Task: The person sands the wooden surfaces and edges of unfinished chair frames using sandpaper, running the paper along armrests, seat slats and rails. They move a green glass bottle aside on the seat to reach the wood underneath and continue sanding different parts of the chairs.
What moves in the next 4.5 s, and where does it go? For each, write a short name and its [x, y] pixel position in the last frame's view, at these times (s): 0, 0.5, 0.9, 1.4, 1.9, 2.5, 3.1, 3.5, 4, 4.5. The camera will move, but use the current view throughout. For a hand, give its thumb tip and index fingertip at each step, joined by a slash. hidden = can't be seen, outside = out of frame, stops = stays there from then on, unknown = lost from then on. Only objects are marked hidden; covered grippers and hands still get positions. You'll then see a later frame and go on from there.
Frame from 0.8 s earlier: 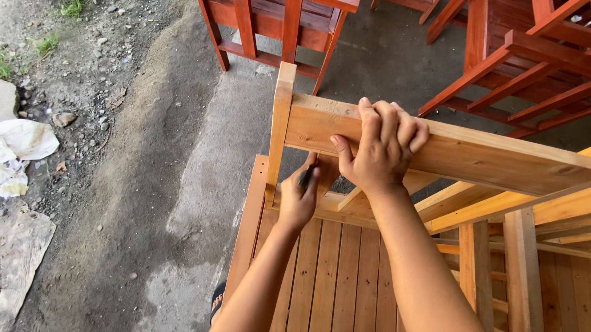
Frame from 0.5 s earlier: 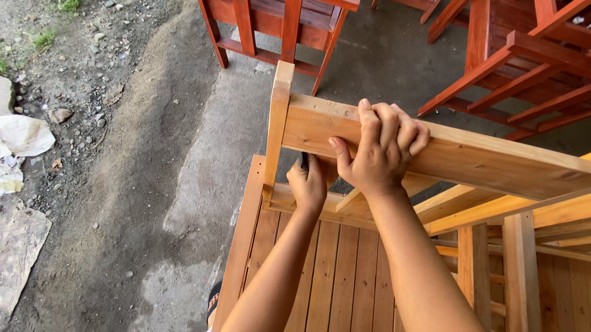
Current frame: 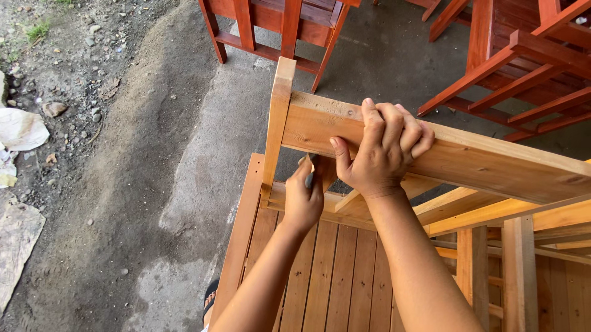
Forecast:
folded dark sandpaper: [309, 169] [313, 172] [316, 167] [310, 164] [314, 169] [312, 173] [313, 176] [315, 170] [319, 176] [323, 187]
left hand: [316, 170]/[320, 157] [313, 183]/[319, 173] [314, 184]/[319, 153] [326, 174]/[313, 145] [322, 176]/[315, 149] [318, 185]/[313, 158] [314, 195]/[314, 163] [315, 190]/[317, 158] [313, 202]/[319, 170] [322, 196]/[329, 170]
right hand: [337, 135]/[369, 103] [339, 132]/[372, 101] [340, 132]/[374, 98] [341, 131]/[373, 98] [341, 132]/[375, 98] [353, 130]/[378, 100] [355, 131]/[380, 98] [355, 182]/[365, 171] [365, 171]/[364, 150] [378, 180]/[373, 154]

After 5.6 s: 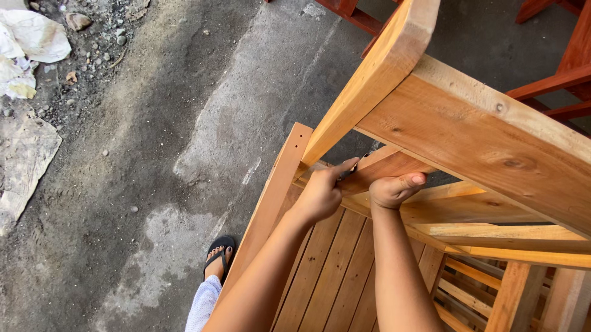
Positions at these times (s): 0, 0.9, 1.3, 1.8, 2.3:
folded dark sandpaper: [347, 172] [354, 169] [357, 170] [380, 153] [376, 159]
left hand: [336, 182]/[359, 156] [343, 185]/[364, 154] [343, 187]/[367, 156] [369, 172]/[388, 146] [360, 178]/[386, 142]
right hand: [423, 179]/[413, 146] [424, 179]/[412, 146] [423, 179]/[408, 149] [434, 180]/[427, 147] [435, 178]/[423, 144]

